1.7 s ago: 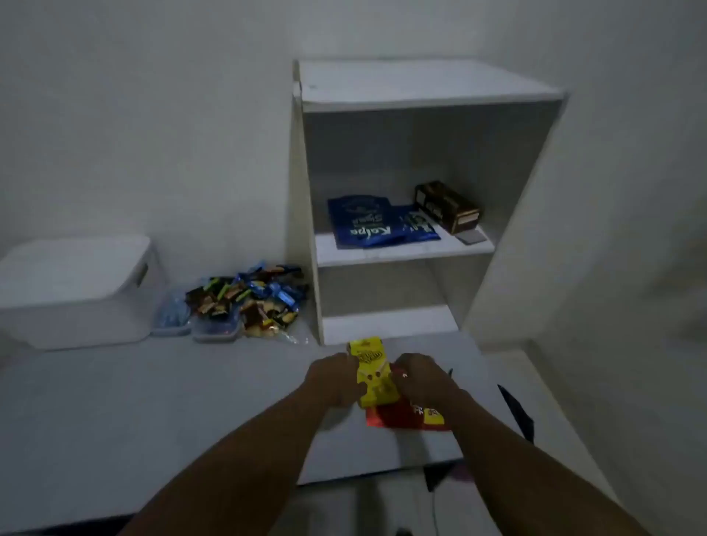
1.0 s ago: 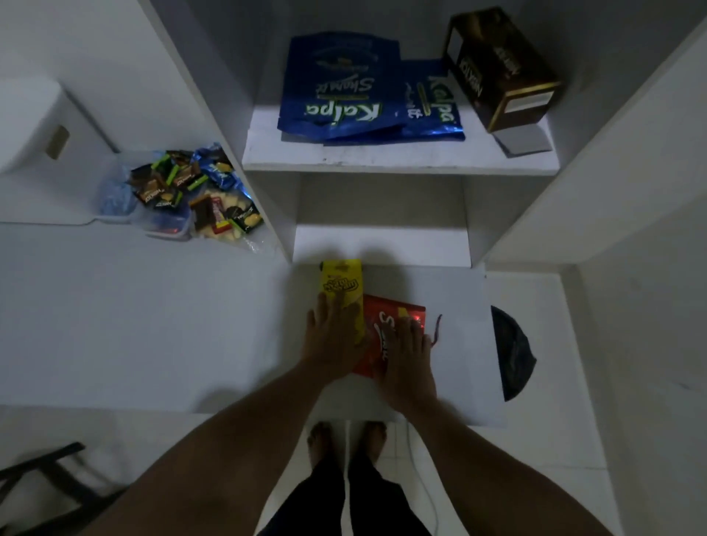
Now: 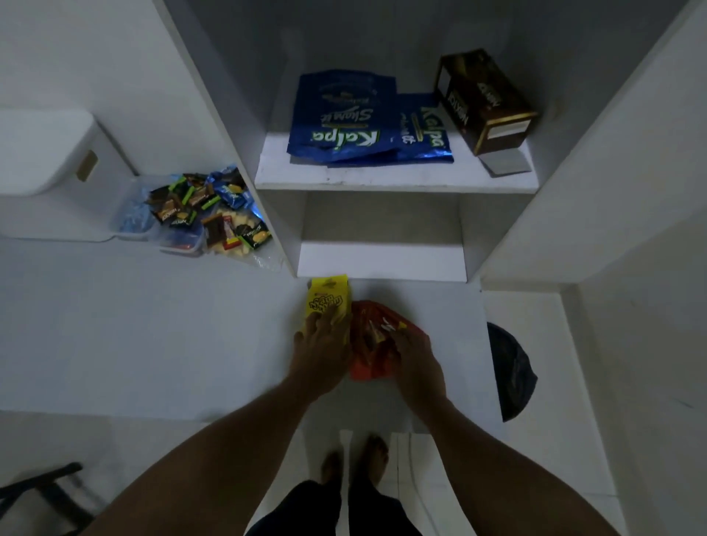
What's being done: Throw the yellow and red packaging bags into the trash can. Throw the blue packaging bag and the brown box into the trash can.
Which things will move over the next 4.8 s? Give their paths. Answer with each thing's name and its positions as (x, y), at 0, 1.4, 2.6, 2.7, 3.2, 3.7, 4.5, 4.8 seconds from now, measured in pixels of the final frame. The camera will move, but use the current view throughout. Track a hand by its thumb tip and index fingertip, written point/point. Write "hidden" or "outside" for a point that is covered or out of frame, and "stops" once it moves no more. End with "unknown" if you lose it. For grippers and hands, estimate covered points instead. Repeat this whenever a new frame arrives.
yellow packaging bag: (328, 303) (545, 347) (499, 358) (511, 354) (619, 423) hidden hidden hidden
red packaging bag: (379, 337) (589, 375) (470, 359) (470, 359) (470, 359) hidden hidden hidden
brown box: (485, 101) (485, 101) (485, 101) (485, 101) (485, 101) (485, 101) (477, 86) (475, 85)
left hand: (351, 343)/(346, 317) (583, 381)/(552, 351) (510, 360)/(493, 349) (521, 352)/(502, 341) (562, 292)/(530, 271) (471, 188)/(442, 154) (374, 115)/(354, 103) (397, 124)/(376, 131)
right hand: (387, 349)/(390, 326) (648, 393)/(638, 373) (532, 352)/(524, 355) (542, 345)/(535, 345) (580, 270)/(565, 267) (583, 135)/(557, 118) (480, 106)/(500, 88) (467, 116)/(489, 104)

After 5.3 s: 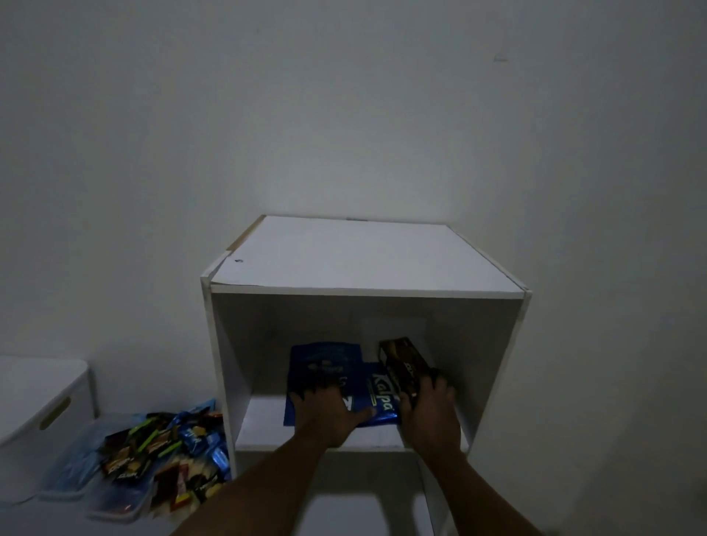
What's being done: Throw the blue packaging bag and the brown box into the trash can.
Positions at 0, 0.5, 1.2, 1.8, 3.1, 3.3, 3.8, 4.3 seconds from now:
blue Kalpa packaging bags: (340, 381) (354, 381) (350, 378) (347, 372) (349, 361) (354, 367) outside outside
brown box: (405, 366) (410, 363) (409, 366) (410, 366) (406, 350) (418, 357) (516, 516) outside
left hand: (377, 406)/(340, 384) (351, 412)/(366, 373) (385, 408)/(357, 381) (357, 396)/(350, 375) (341, 357)/(356, 363) (360, 395)/(362, 370) outside outside
right hand: (403, 392)/(416, 380) (401, 393)/(415, 379) (401, 393)/(416, 378) (403, 393)/(421, 379) (412, 385)/(429, 358) (433, 402)/(449, 368) outside outside

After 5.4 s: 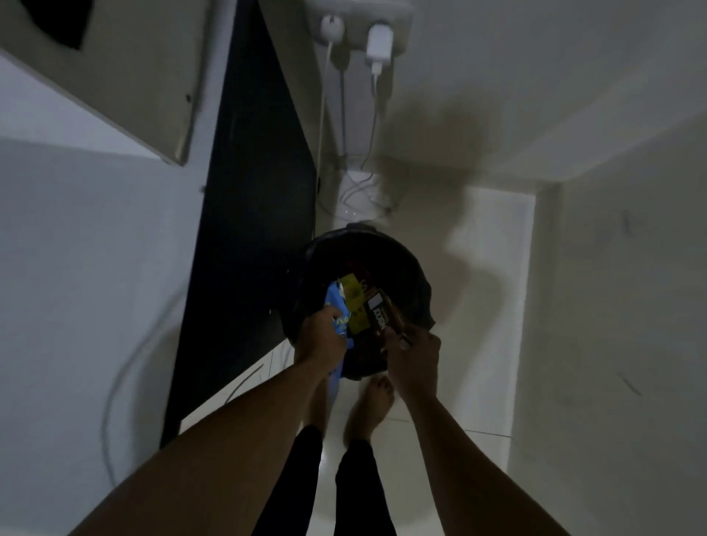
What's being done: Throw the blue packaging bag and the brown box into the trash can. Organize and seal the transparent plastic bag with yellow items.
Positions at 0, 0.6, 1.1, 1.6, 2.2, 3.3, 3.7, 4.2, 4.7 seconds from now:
blue Kalpa packaging bags: (337, 324) (349, 304) (349, 304) hidden hidden hidden hidden hidden hidden
brown box: (383, 316) (374, 297) (374, 297) hidden hidden hidden hidden hidden hidden
left hand: (339, 337)/(341, 316) (365, 314)/(358, 303) (153, 289)/(157, 235) unknown
right hand: (388, 329)/(395, 333) (397, 318)/(405, 311) (284, 235)/(310, 184) unknown

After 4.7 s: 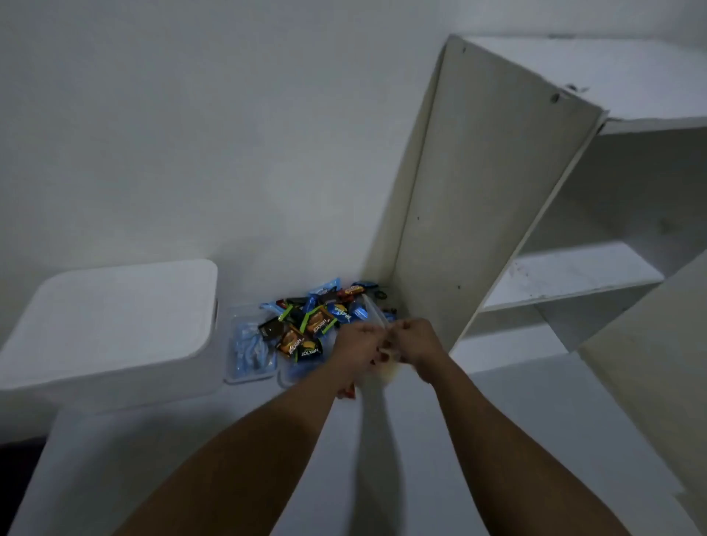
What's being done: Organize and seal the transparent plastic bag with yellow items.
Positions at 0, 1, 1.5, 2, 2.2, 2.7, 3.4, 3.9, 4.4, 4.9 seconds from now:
transparent zip bag with yellow snacks: (380, 351) (276, 195) (256, 174) (245, 165) (244, 156) (238, 148) (231, 149) (229, 153) (237, 154) (237, 141)
left hand: (381, 334)/(384, 336) (208, 101)/(217, 119) (175, 68)/(191, 84) (180, 38)/(190, 53) (174, 26)/(182, 37) (126, 10)/(157, 41) (125, 10)/(151, 29) (171, 14)/(179, 29) (162, 13)/(168, 29) outside/(166, 24)
right hand: (391, 331)/(384, 337) (267, 104)/(269, 117) (218, 45)/(221, 67) (229, 26)/(225, 54) (247, 13)/(237, 38) (275, 5)/(250, 22) (207, 18)/(211, 33) (196, 25)/(200, 37) (227, 23)/(228, 41) outside/(236, 14)

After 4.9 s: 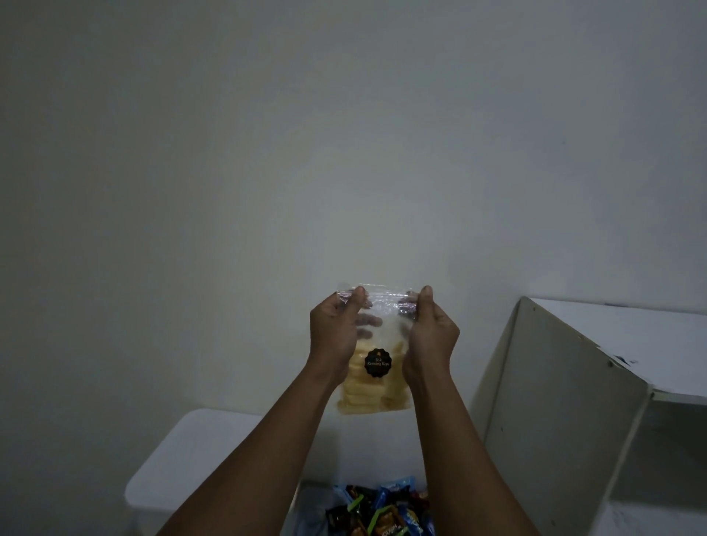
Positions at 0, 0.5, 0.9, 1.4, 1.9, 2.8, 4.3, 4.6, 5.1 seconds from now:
transparent zip bag with yellow snacks: (378, 351) (377, 350) (374, 355) (380, 350) (381, 344) (361, 398) (371, 432) (372, 432) (365, 422)
left hand: (360, 288)/(367, 299) (355, 285)/(361, 298) (375, 296)/(377, 299) (366, 285)/(369, 295) (348, 278)/(372, 288) (350, 327)/(330, 331) (375, 400)/(377, 396) (371, 406)/(375, 395) (361, 393)/(369, 392)
right hand: (426, 288)/(403, 299) (390, 295)/(390, 299) (379, 300)/(378, 303) (391, 290)/(389, 296) (421, 282)/(403, 296) (392, 341)/(385, 343) (382, 387)/(377, 392) (377, 408)/(377, 391) (373, 405)/(369, 392)

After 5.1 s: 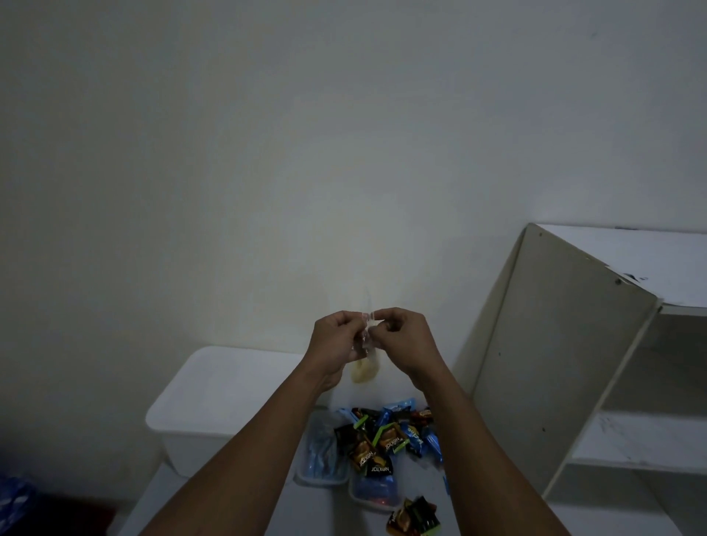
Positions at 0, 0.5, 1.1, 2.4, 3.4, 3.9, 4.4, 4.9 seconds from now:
transparent zip bag with yellow snacks: (368, 349) (357, 344) (361, 352) (376, 344) (369, 336) (371, 325) stops
left hand: (362, 323)/(371, 322) (356, 313)/(363, 315) (359, 296)/(359, 302) (368, 288)/(366, 290) (367, 285)/(366, 285) (352, 272)/(357, 279) (351, 267)/(356, 272) (370, 272)/(370, 277)
right hand: (375, 333)/(370, 321) (369, 317)/(359, 323) (376, 304)/(375, 319) (398, 288)/(393, 293) (379, 288)/(378, 295) (384, 282)/(382, 285) (387, 279)/(385, 280) (389, 275)/(385, 284)

